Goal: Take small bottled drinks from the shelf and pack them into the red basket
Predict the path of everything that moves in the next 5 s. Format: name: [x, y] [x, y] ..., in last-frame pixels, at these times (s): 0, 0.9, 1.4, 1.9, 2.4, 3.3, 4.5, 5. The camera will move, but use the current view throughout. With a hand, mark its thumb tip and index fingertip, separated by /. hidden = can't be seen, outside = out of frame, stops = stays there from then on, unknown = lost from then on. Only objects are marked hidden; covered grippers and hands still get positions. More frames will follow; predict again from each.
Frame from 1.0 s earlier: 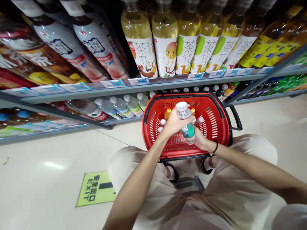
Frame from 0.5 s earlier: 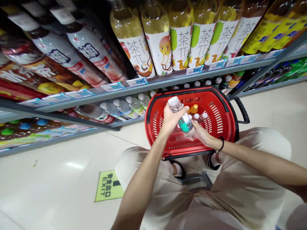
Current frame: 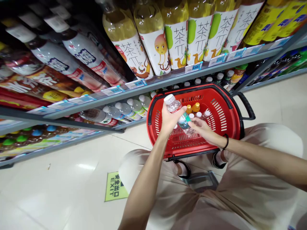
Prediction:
small clear water bottle with green label: [179, 116] [184, 122] [184, 121] [185, 122] [185, 122] [185, 121] [185, 121] [185, 119]
left hand: [188, 107]/[176, 102] [191, 112]/[183, 106] [194, 111]/[186, 107] stops
right hand: [188, 123]/[188, 123] [180, 143]/[182, 137] [182, 139]/[184, 133] [182, 141]/[184, 137] [182, 143]/[184, 141] [183, 142]/[184, 140] [182, 143]/[186, 140] [184, 138]/[184, 133]

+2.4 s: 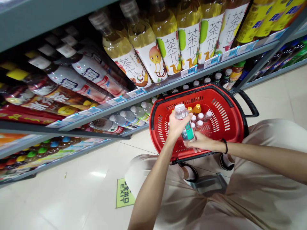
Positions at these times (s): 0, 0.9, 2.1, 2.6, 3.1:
small clear water bottle with green label: [185, 125] [185, 124] [185, 123] [184, 121] [189, 119]
left hand: [194, 114]/[186, 111] [193, 113]/[185, 110] [195, 113]/[186, 110] [193, 113]/[185, 109] [199, 111]/[191, 106]
right hand: [184, 146]/[186, 144] [185, 144]/[187, 142] [184, 145]/[188, 142] [185, 141]/[186, 136] [192, 138]/[193, 132]

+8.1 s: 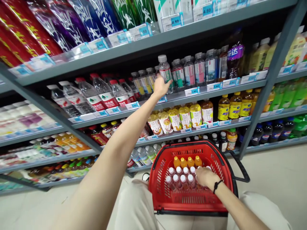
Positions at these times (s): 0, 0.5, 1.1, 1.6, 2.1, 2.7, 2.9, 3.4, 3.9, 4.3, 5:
small clear water bottle with green label: [166, 74] [165, 122] [174, 154] [172, 154] [180, 162] [180, 164] [180, 163] [180, 171] stops
left hand: [171, 80]/[163, 76] [174, 134]/[166, 122] [180, 160]/[176, 153] [172, 157]/[171, 147] [177, 164]/[176, 151] [179, 166]/[177, 151] [176, 167]/[177, 151] [177, 175]/[175, 155] [179, 174]/[177, 155] [179, 171]/[178, 157] [179, 168]/[177, 156]
right hand: [200, 177]/[196, 177] [191, 162]/[189, 156] [172, 172]/[178, 164] [180, 152]/[175, 161] [182, 165]/[177, 177] [182, 163]/[176, 183] [181, 164]/[173, 186] [177, 187]/[183, 207] [177, 185]/[188, 214] [178, 183]/[184, 210] [179, 185]/[186, 211]

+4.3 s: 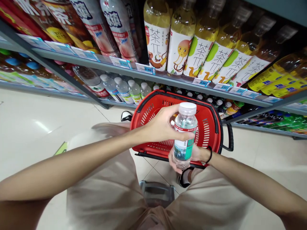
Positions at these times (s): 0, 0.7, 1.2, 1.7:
right hand: [176, 145]/[174, 168] [177, 147]/[176, 170] [175, 152]/[180, 174] [174, 152]/[179, 172]

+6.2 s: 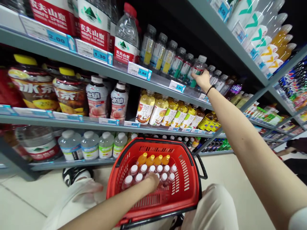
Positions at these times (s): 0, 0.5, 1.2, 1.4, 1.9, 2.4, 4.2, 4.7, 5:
small clear water bottle with green label: [197, 72] [232, 97] [175, 169] [173, 165] [170, 164] [171, 168] stops
left hand: [153, 192]/[156, 188] [170, 173]/[165, 173] [180, 167]/[174, 161] [177, 161]/[172, 156] [176, 160]/[169, 156] [176, 165]/[171, 154] stops
right hand: [193, 73]/[198, 71] [221, 107]/[214, 100] [179, 165]/[168, 161] [176, 159]/[164, 173] [173, 165]/[164, 179] unknown

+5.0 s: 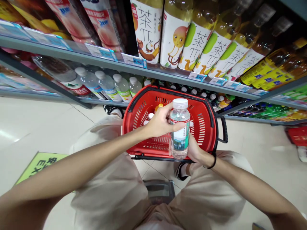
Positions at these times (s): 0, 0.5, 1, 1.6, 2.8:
left hand: [186, 127]/[183, 112] [184, 126]/[182, 112] [183, 126]/[180, 114] [182, 125]/[180, 115] [179, 113]/[171, 121]

